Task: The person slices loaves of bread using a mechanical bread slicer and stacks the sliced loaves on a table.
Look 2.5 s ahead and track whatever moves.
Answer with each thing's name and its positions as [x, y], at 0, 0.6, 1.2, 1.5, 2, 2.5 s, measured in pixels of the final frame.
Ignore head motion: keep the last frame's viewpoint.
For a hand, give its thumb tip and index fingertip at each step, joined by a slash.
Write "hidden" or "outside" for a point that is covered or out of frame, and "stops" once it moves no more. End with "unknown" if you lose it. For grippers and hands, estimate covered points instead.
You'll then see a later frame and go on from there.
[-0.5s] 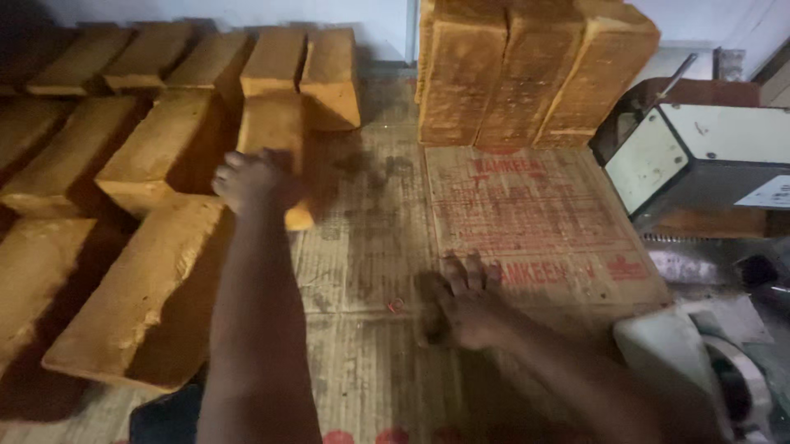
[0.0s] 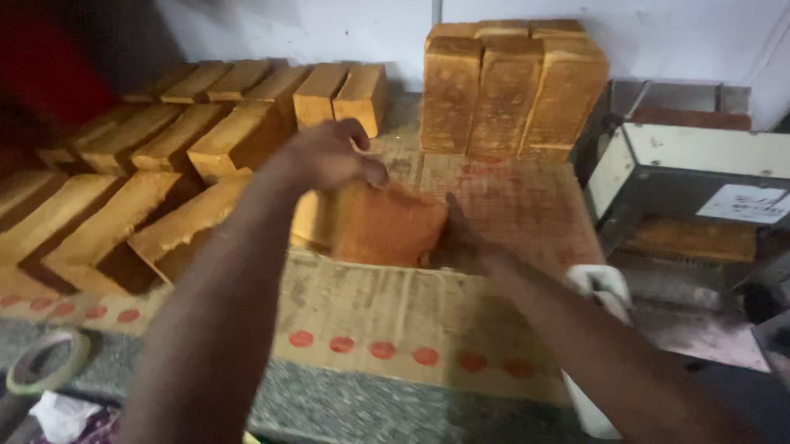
golden-brown bread loaf: [368, 222] outside outside outside [697, 107] [687, 119]
left hand: [383, 182]/[358, 145] outside/[717, 23] outside [765, 73]/[724, 82] [664, 101]/[645, 104] [653, 118]/[632, 111]
right hand: [419, 242]/[439, 193] outside outside outside [744, 117]/[742, 121] [732, 139]/[729, 146]

